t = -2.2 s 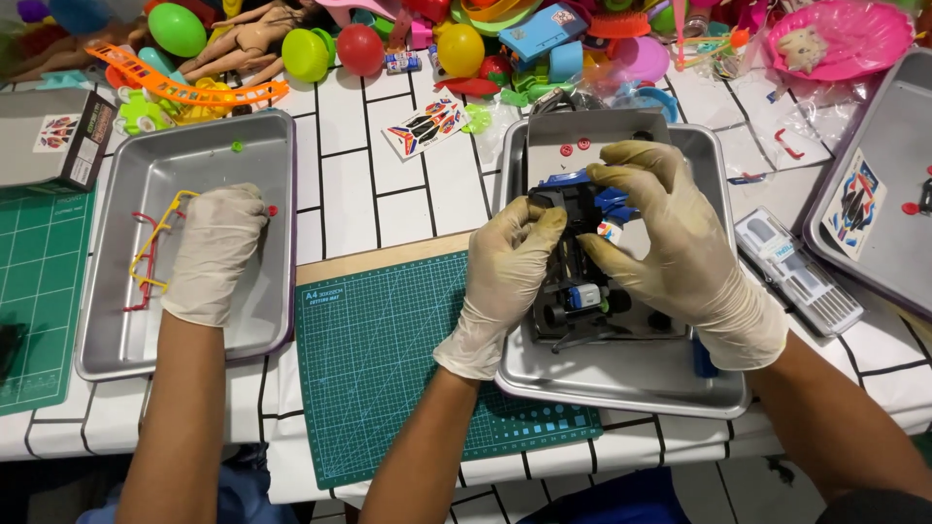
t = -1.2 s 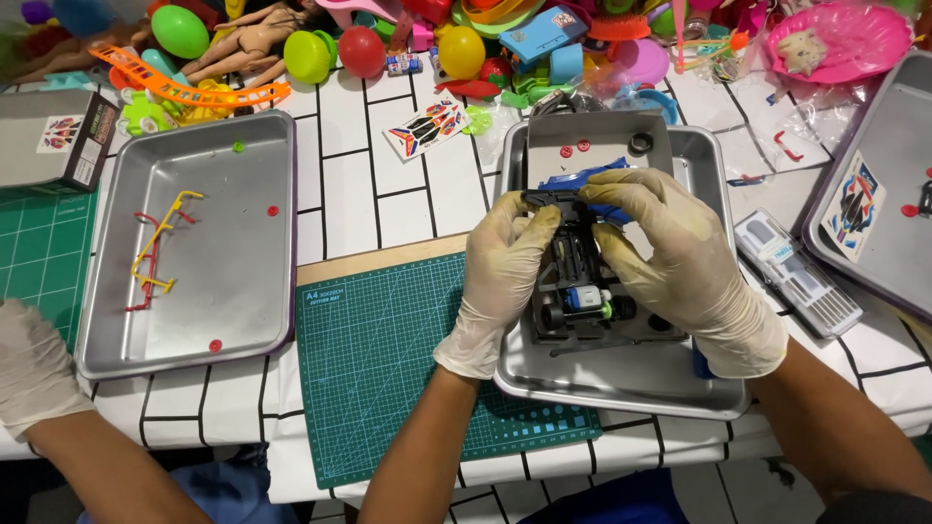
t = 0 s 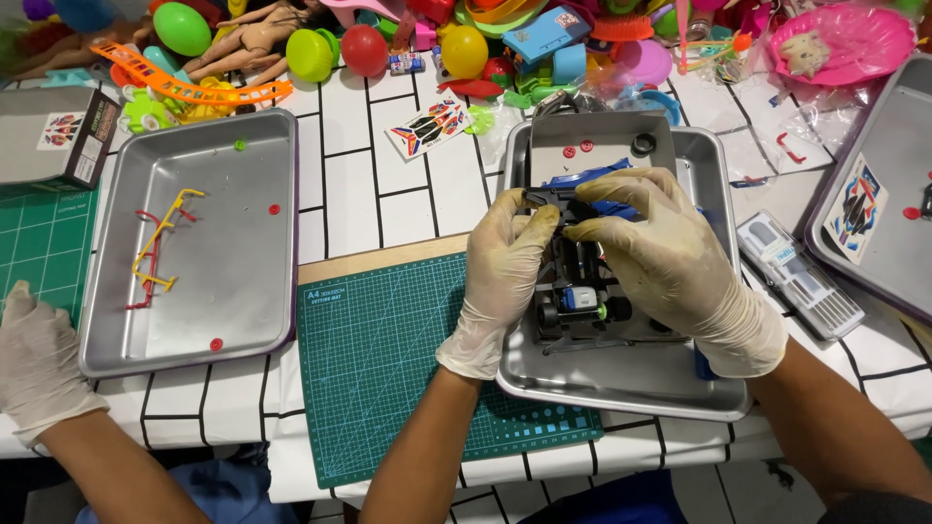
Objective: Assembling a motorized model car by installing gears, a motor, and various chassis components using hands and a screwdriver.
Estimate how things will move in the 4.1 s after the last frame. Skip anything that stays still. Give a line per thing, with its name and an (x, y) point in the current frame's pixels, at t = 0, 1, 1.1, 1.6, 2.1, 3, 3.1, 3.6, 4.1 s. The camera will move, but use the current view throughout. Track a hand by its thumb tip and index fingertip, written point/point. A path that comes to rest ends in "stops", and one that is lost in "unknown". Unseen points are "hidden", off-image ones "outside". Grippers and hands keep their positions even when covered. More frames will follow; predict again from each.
left hand: (554, 207)/(553, 204) (554, 208)/(556, 219) (551, 207)/(554, 223) (553, 207)/(558, 214) (548, 206)/(549, 213) (540, 201)/(538, 192) (546, 203)/(546, 195) (549, 203)/(552, 201) (540, 201)/(546, 209)
right hand: (601, 221)/(577, 228) (596, 225)/(575, 224) (599, 225)/(580, 224) (606, 225)/(573, 226) (610, 215)/(588, 219) (603, 196)/(604, 199) (599, 199)/(602, 206) (601, 200)/(604, 210) (606, 190)/(606, 198)

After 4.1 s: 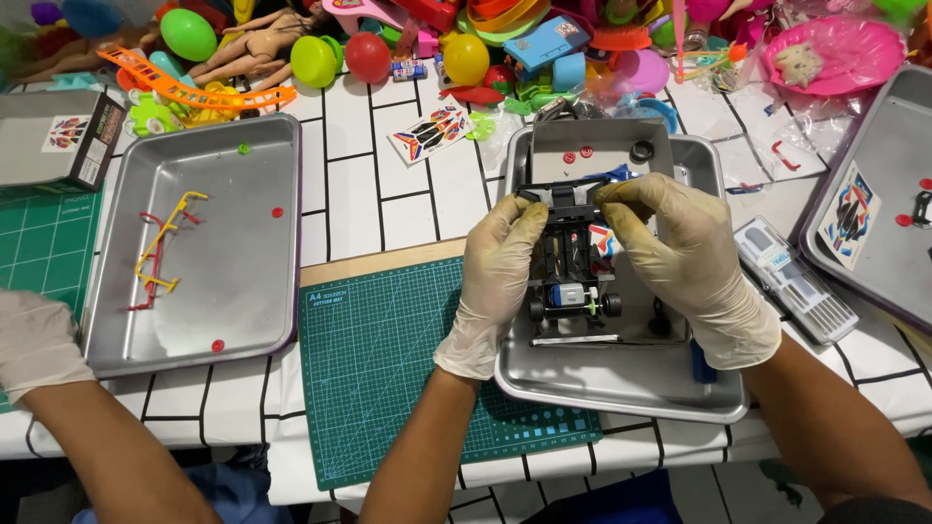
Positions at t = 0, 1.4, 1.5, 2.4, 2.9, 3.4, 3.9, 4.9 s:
left hand: (541, 204)/(546, 212) (544, 198)/(555, 211) (538, 196)/(551, 209) (541, 225)/(542, 205) (534, 211)/(546, 206) (534, 212)/(544, 204) (529, 217)/(511, 154) (524, 211)/(548, 176)

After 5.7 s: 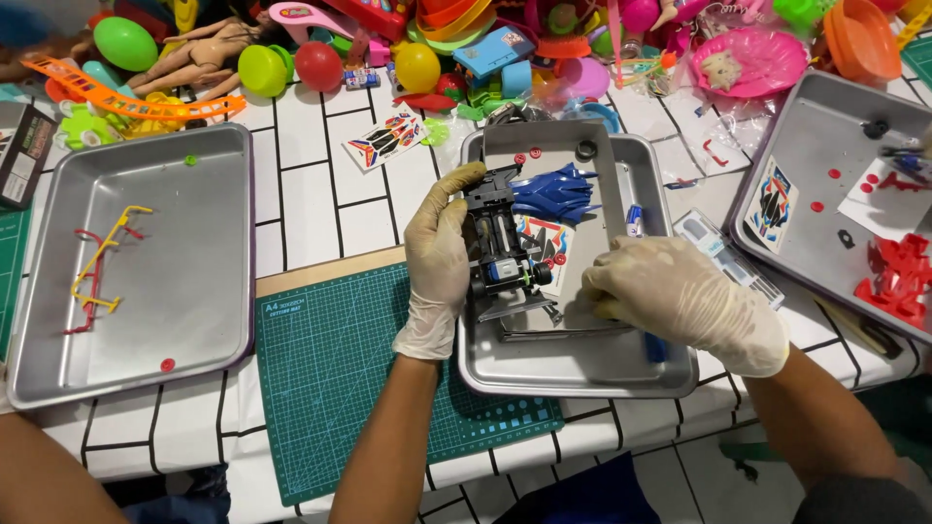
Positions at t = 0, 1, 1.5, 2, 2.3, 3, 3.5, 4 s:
small black wheel: (603, 309) (528, 176) (526, 192) (528, 198) stops
right hand: (607, 311)/(597, 295) (545, 204)/(542, 177) (536, 217)/(539, 181) stops

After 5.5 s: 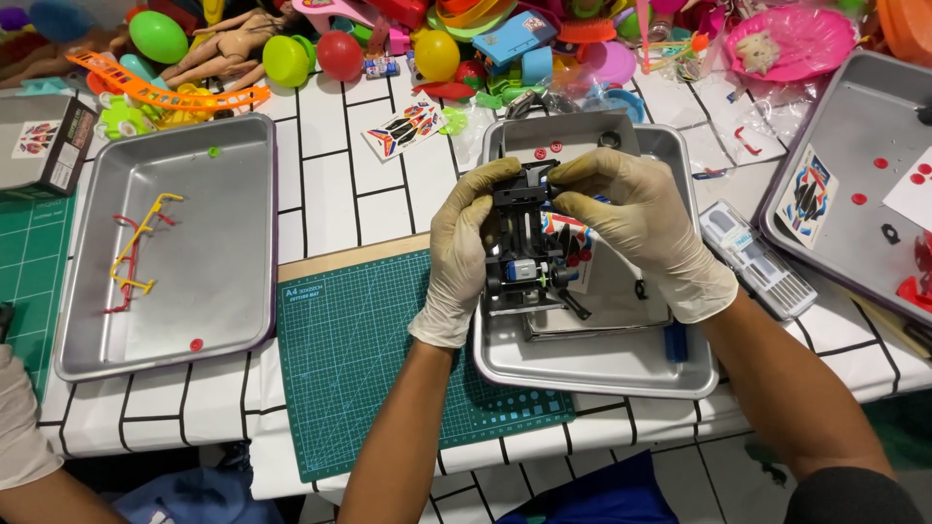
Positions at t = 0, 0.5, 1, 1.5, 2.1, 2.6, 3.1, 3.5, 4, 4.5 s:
black model car chassis: (520, 236) (510, 228) (520, 218) (516, 218) (477, 196) (486, 193) (489, 197) (484, 198) (490, 201) (504, 205)
blue car body shell: (553, 189) (553, 189) (553, 189) (553, 189) (553, 189) (553, 189) (581, 184) (613, 158) (589, 273) (589, 273)
small black wheel: (552, 186) (537, 175) (541, 167) (538, 170) (484, 143) (496, 144) (496, 147) (490, 149) (501, 152) (527, 158)
thin metal axle rod: hidden (623, 155) (610, 168) hidden hidden hidden hidden (688, 161) hidden hidden
shallow gray cardboard box: (585, 227) (585, 227) (585, 227) (585, 227) (586, 238) (596, 249) (592, 257) stops
left hand: (483, 193)/(513, 167) (469, 186)/(491, 154) (503, 192)/(495, 149) (495, 193)/(490, 145) (449, 179)/(431, 138) (462, 178)/(442, 138) (461, 183)/(445, 139) (454, 188)/(436, 140) (461, 184)/(440, 135) (483, 182)/(431, 132)
right hand: (552, 197)/(557, 175) (634, 164)/(634, 151) (630, 176)/(624, 161) (594, 326)/(609, 299) (656, 340)/(617, 333) (690, 312)/(664, 292) (612, 230)/(604, 177) (666, 172)/(645, 156) (631, 280)/(624, 232) (667, 127)/(669, 103)

